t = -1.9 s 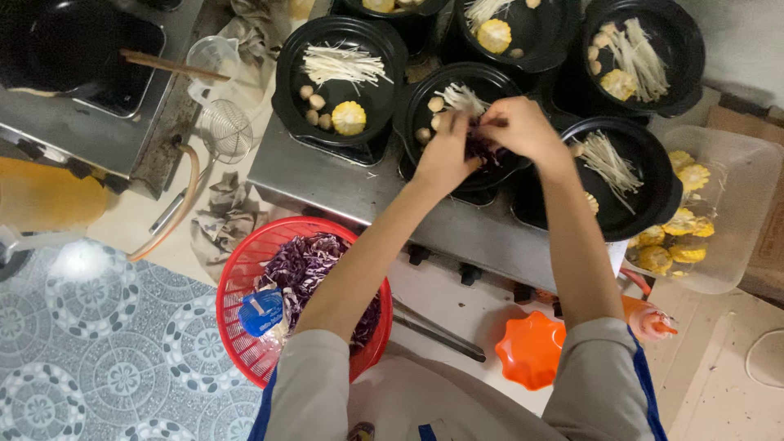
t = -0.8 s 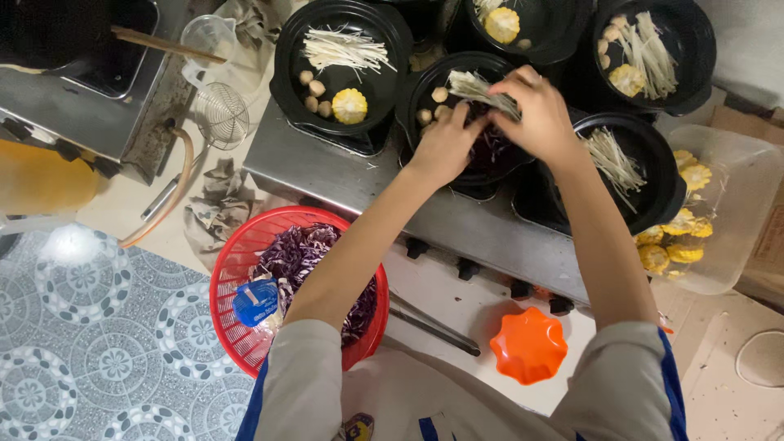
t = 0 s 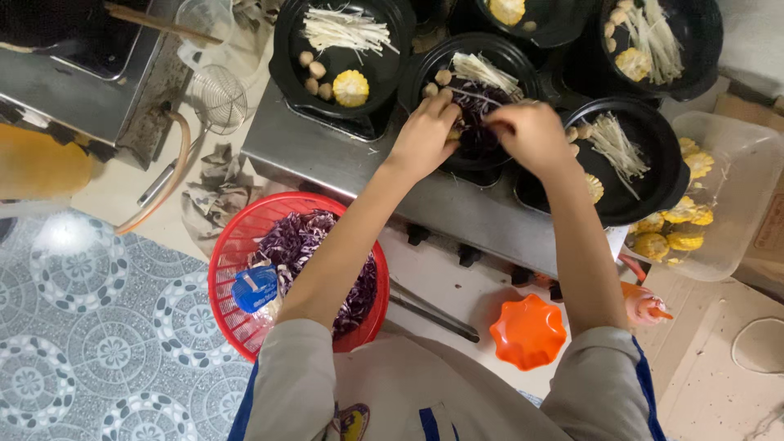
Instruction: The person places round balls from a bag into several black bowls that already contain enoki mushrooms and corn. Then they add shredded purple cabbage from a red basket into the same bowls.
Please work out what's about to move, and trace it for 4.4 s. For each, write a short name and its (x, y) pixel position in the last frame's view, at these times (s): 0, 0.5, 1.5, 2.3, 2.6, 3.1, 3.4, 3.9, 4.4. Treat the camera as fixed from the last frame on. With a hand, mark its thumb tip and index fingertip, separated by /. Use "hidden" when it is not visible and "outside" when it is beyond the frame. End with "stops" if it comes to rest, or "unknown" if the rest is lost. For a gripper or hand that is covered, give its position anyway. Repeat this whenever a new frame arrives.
handful of shredded purple cabbage: (478, 118) (494, 116) (494, 116) (494, 116) (494, 116) hidden hidden hidden hidden
handful of shredded purple cabbage: hidden hidden (347, 277) (351, 270) (374, 265) (488, 148) (494, 114) (468, 119) (478, 116)
left hand: (450, 144)/(455, 111) (395, 198)/(394, 193) (333, 262)/(335, 252) (339, 252)/(353, 247) (359, 252)/(372, 246) (481, 143)/(485, 137) (488, 112)/(488, 97) (475, 161)/(468, 161) (470, 190)/(482, 167)
right hand: (495, 126)/(488, 120) (446, 182)/(439, 180) (361, 279)/(354, 266) (359, 275)/(360, 264) (382, 264)/(382, 252) (496, 150)/(503, 140) (491, 97)/(495, 81) (479, 115)/(470, 104) (496, 127)/(510, 123)

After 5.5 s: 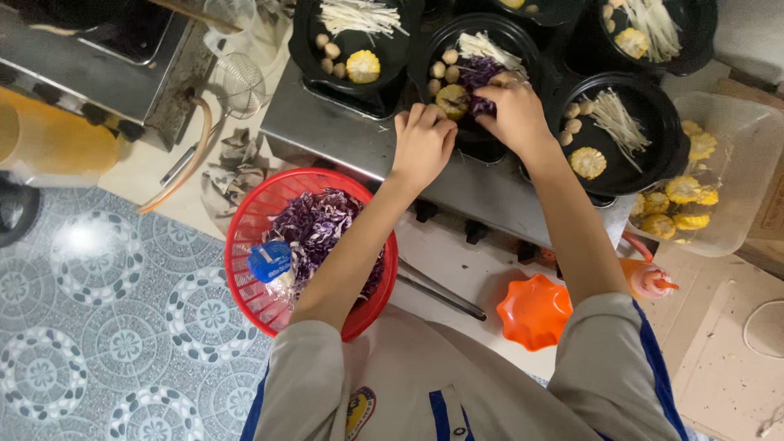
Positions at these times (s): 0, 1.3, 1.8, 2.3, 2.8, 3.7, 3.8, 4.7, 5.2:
handful of shredded purple cabbage: (481, 83) (503, 91) stops
handful of shredded purple cabbage: hidden hidden hidden (345, 266) (340, 262) (344, 253) (350, 244) (406, 5) (386, 45)
left hand: (453, 131)/(453, 131) (361, 190)/(370, 190) (361, 244)/(355, 238) (357, 255)/(353, 247) (356, 251)/(353, 246) (345, 225)/(362, 230) (350, 221)/(365, 226) outside (368, 35)/(382, 13)
right hand: (480, 115)/(478, 90) (394, 223)/(395, 220) (368, 280)/(353, 250) (360, 266)/(355, 249) (355, 262)/(348, 247) (359, 257)/(360, 238) (365, 250)/(365, 232) (407, 1)/outside (408, 52)/(396, 25)

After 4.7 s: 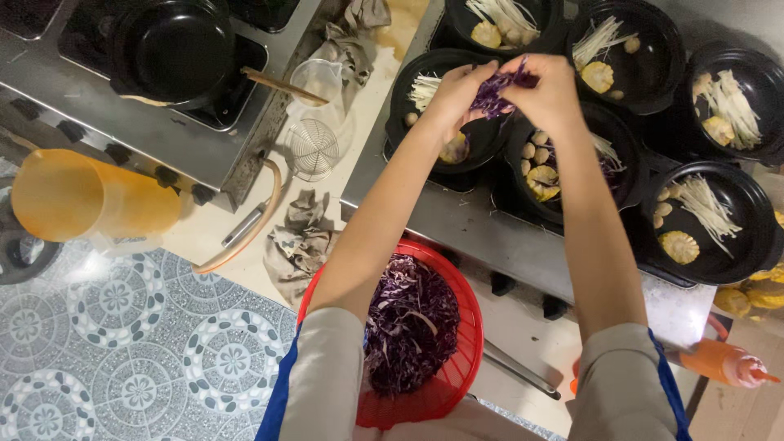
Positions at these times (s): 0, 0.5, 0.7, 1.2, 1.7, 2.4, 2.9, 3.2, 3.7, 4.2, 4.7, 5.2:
handful of shredded purple cabbage: (500, 91) (469, 123) (466, 126) (460, 118) (463, 112) hidden hidden hidden (452, 129) hidden hidden hidden
handful of shredded purple cabbage: hidden hidden hidden hidden hidden hidden (388, 284) (394, 292) (443, 200) (463, 109) (465, 113) (450, 116)
left hand: (497, 59)/(503, 72) (446, 110)/(462, 90) (461, 146)/(460, 115) (440, 115)/(448, 104) (445, 139)/(445, 130) (374, 294)/(374, 278) (386, 306)/(375, 265) (399, 313)/(396, 266) (433, 221)/(439, 186) (448, 100)/(459, 77) (442, 126)/(447, 123) (420, 116)/(435, 105)
right hand: (499, 86)/(496, 71) (490, 130)/(480, 104) (478, 142)/(467, 116) (484, 133)/(465, 114) (468, 129)/(467, 128) (388, 293)/(371, 273) (404, 290)/(393, 273) (401, 299)/(390, 279) (454, 209)/(446, 192) (474, 119)/(466, 89) (483, 130)/(469, 116) (475, 118)/(464, 106)

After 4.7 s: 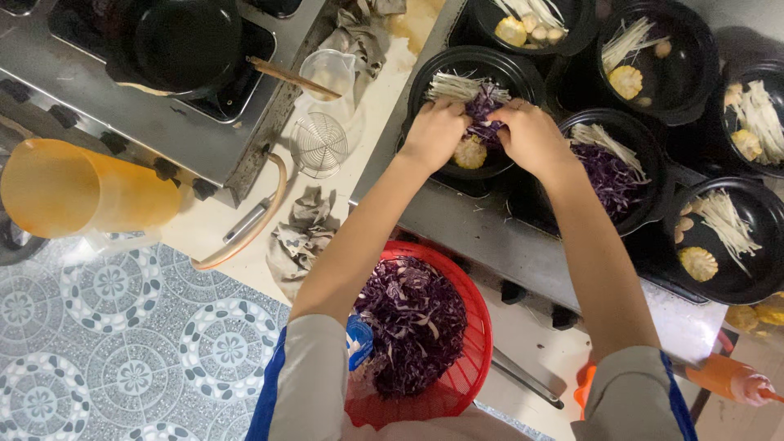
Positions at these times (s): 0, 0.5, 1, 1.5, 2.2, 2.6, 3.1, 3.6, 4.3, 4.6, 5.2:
handful of shredded purple cabbage: (484, 115) (469, 119) (479, 137) stops
handful of shredded purple cabbage: hidden hidden hidden hidden (413, 324) (424, 321) (449, 317) (713, 303) (697, 245) (686, 251) (709, 244)
left hand: (459, 127)/(463, 124) (437, 117)/(454, 107) (411, 258)/(414, 249) (405, 336)/(403, 312) (409, 314)/(405, 295) (406, 300)/(402, 276) (440, 332)/(448, 309) (726, 319)/(710, 286) (686, 247)/(700, 237) (654, 230)/(665, 228) (635, 252)/(645, 247)
right hand: (502, 134)/(488, 119) (495, 122)/(484, 109) (448, 267)/(445, 256) (422, 360)/(418, 314) (421, 343)/(414, 328) (428, 338)/(428, 319) (453, 331)/(455, 312) (718, 314)/(741, 298) (697, 264)/(712, 247) (728, 275)/(731, 255) (710, 268)/(711, 262)

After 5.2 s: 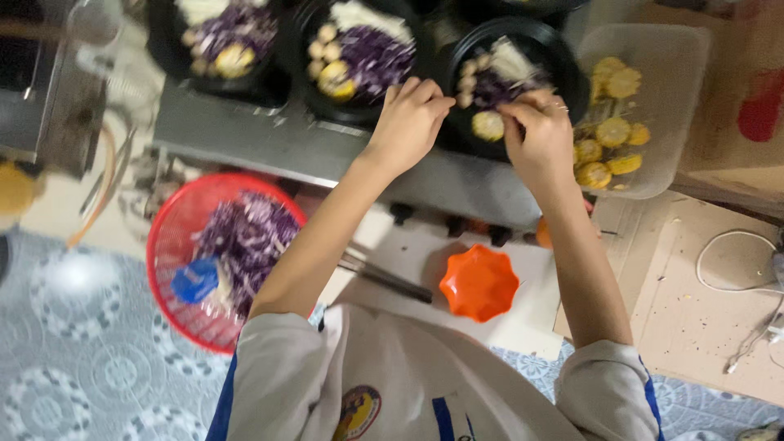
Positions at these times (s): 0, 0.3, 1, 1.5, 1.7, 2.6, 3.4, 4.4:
handful of shredded purple cabbage: hidden hidden hidden (289, 236) (293, 227) (277, 223) (287, 233) (260, 237)
left hand: (439, 117)/(448, 110) (327, 183)/(335, 176) (300, 278)/(271, 226) (276, 241)/(270, 223) (271, 231)/(269, 192) (268, 227)/(273, 214) (269, 238)/(275, 236) (264, 239)/(268, 235)
right hand: (507, 114)/(504, 106) (370, 221)/(367, 211) (302, 241)/(284, 223) (286, 246)/(279, 228) (294, 241)/(292, 222) (288, 235)/(287, 220) (280, 245)/(282, 233) (253, 256)/(251, 241)

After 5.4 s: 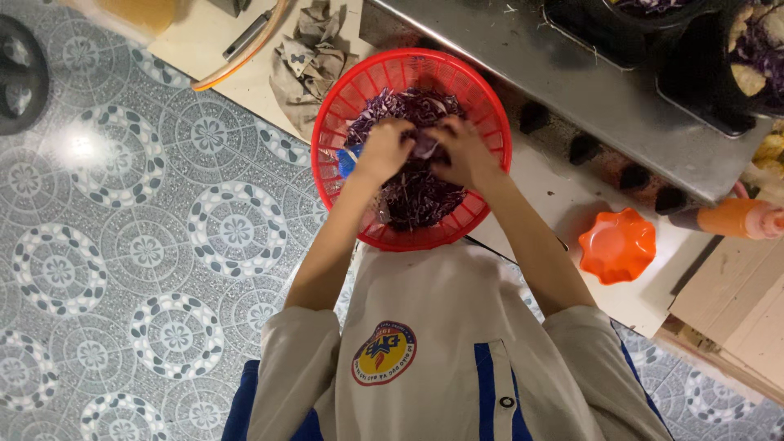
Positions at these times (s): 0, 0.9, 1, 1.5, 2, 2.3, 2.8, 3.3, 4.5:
handful of shredded purple cabbage: (424, 142) (433, 140) (434, 142) (452, 141) (653, 117) outside (766, 75) (779, 80) outside
left hand: (416, 138)/(417, 123) (339, 151)/(300, 131) (348, 150)/(312, 127) (418, 125)/(446, 128) (607, 81)/(644, 94) (778, 22)/(783, 52) (773, 53)/outside (711, 72)/(707, 71) (401, 149)/(401, 146)
right hand: (430, 170)/(420, 128) (440, 155)/(437, 127) (439, 158)/(436, 129) (457, 156)/(461, 147) (656, 133)/(654, 109) outside (765, 96)/(783, 59) outside (418, 221)/(401, 183)

